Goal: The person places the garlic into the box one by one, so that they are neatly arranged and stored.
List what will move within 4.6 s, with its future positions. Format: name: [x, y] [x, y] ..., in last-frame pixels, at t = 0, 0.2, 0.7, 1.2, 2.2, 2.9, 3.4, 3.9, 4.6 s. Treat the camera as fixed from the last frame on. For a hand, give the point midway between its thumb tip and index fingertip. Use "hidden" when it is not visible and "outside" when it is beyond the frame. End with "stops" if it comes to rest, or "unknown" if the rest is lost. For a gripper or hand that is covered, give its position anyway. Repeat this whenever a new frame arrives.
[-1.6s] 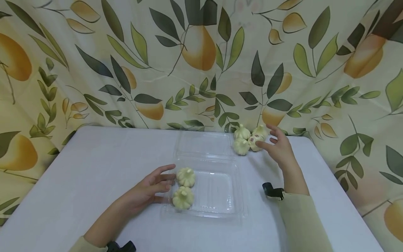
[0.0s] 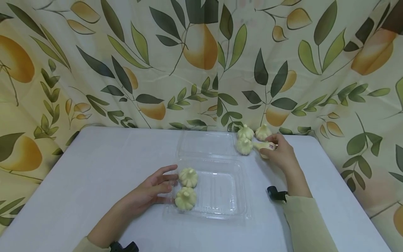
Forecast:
white garlic bulb: [266, 148] [267, 147] [270, 145] [267, 143] [255, 143] [248, 144] [243, 146] [239, 147] [236, 158]
right hand: [270, 144] [272, 142] [274, 139] [269, 137] [257, 138] [249, 142] [245, 144] [241, 146] [238, 158]

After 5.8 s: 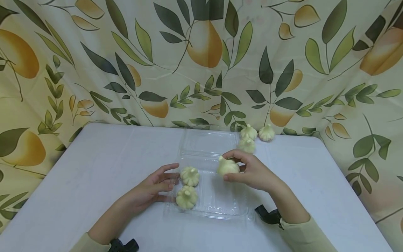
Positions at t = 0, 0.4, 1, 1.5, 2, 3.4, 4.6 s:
white garlic bulb: [228, 169] [223, 174] [218, 180] [213, 185] [210, 190] [208, 199] [209, 196]
right hand: [229, 169] [224, 174] [219, 181] [215, 186] [211, 190] [212, 200] [216, 193]

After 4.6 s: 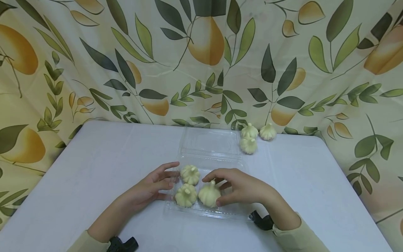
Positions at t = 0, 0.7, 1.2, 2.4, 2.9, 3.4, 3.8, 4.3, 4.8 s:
right hand: [217, 192] [215, 192] [225, 179] [246, 156] [251, 151] [258, 144] stops

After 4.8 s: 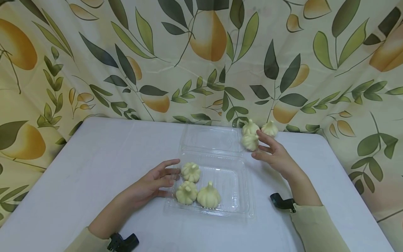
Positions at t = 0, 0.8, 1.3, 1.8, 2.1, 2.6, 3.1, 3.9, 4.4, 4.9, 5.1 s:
white garlic bulb: [250, 142] [249, 149] [249, 157] [250, 157] [250, 156] [253, 153] [255, 149] [258, 145] stops
right hand: [262, 142] [258, 148] [257, 153] [258, 154] [259, 151] [262, 147] [265, 144] [268, 139] [266, 138] [264, 141] [263, 141]

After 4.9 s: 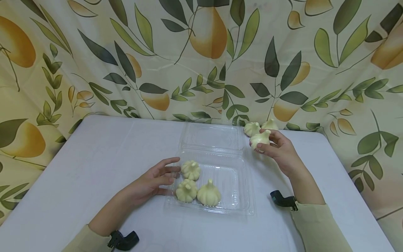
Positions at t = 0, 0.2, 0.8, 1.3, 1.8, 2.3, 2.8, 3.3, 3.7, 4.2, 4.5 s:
white garlic bulb: [259, 141] [259, 141] [256, 141] [252, 143] [248, 144] [245, 146] [243, 147] [239, 148] [236, 151] [233, 152] [231, 155]
right hand: [264, 139] [263, 139] [260, 140] [256, 141] [252, 143] [249, 144] [247, 145] [243, 147] [240, 149] [237, 151] [235, 153]

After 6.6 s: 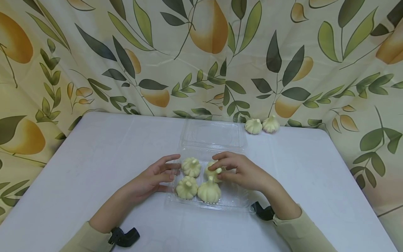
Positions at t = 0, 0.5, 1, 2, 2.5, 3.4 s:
right hand: [221, 173] [223, 172] [222, 171] [233, 158] [242, 149] [261, 131]

